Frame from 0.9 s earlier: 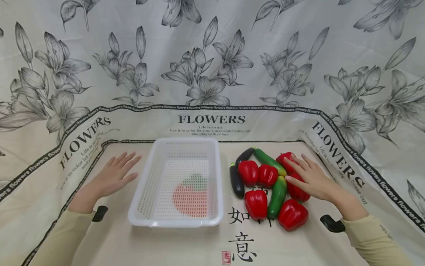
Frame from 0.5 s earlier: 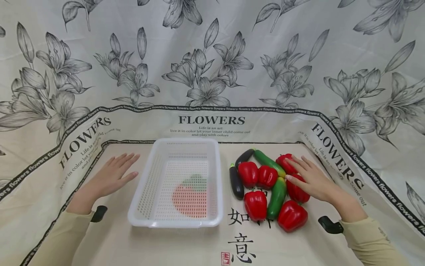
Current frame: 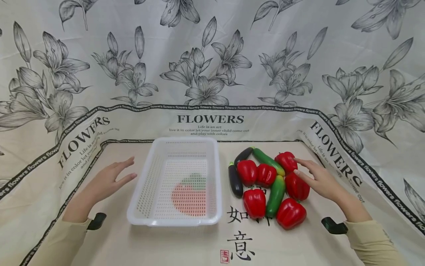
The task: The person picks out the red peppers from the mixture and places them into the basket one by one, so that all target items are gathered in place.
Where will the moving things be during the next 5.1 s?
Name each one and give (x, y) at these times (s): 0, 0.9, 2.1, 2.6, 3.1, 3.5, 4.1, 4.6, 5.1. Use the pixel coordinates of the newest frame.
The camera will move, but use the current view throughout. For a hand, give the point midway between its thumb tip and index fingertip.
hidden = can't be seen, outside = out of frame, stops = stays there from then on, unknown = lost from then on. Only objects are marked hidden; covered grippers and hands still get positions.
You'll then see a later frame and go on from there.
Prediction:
red bell pepper: (297, 187) (297, 187) (297, 187) (298, 187) (298, 187) (298, 187) (302, 184) (303, 175) (296, 167)
left hand: (142, 166) (144, 186) (146, 195) unknown
right hand: (300, 166) (309, 173) (308, 176) (306, 179) (306, 181) (306, 181) (311, 177) (312, 170) (307, 161)

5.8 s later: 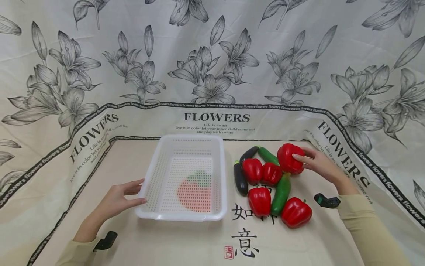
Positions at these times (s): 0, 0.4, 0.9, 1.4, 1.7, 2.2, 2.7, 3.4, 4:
red bell pepper: (291, 159) (280, 152) (265, 148) (251, 145) (243, 143) (231, 140) (221, 141) (208, 145) (197, 152)
right hand: (301, 152) (291, 146) (276, 141) (260, 138) (251, 136) (240, 134) (229, 134) (215, 139) (204, 146)

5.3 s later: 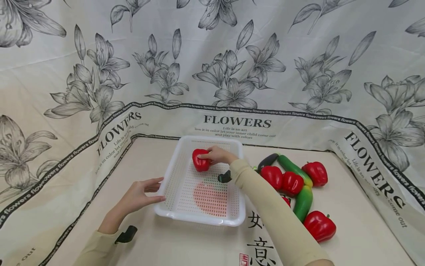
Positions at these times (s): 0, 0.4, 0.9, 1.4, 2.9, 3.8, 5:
right hand: (208, 157) (205, 159) (204, 155) (203, 155) (214, 153) (226, 149) (260, 157)

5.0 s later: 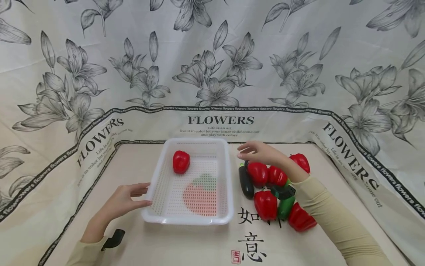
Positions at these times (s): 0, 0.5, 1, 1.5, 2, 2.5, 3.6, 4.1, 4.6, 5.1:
right hand: (244, 154) (266, 160) (285, 164) (301, 173) (310, 182) (315, 193) (313, 207) (315, 209) (315, 207) (318, 203)

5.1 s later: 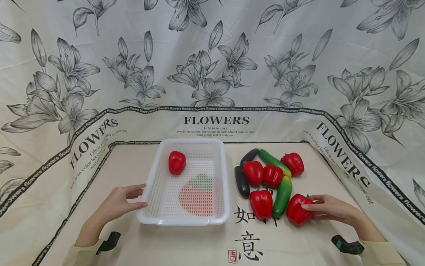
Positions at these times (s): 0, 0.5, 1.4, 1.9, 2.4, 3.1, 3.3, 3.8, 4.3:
red bell pepper: (300, 209) (303, 203) (297, 188) (290, 181) (279, 173) (260, 161) (254, 160) (238, 157) (227, 155)
right hand: (312, 201) (314, 196) (307, 180) (301, 172) (291, 163) (269, 153) (263, 152) (245, 149) (234, 148)

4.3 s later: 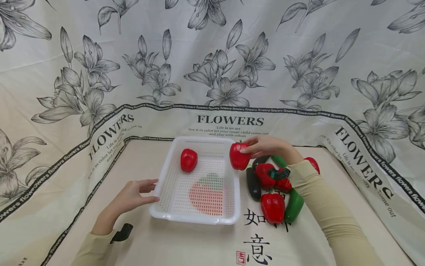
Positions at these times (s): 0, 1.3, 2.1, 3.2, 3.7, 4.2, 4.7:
red bell pepper: (240, 156) (214, 156) (209, 158) (206, 162) stops
right hand: (247, 149) (222, 148) (215, 153) (212, 156) (212, 157) (214, 156) (219, 152)

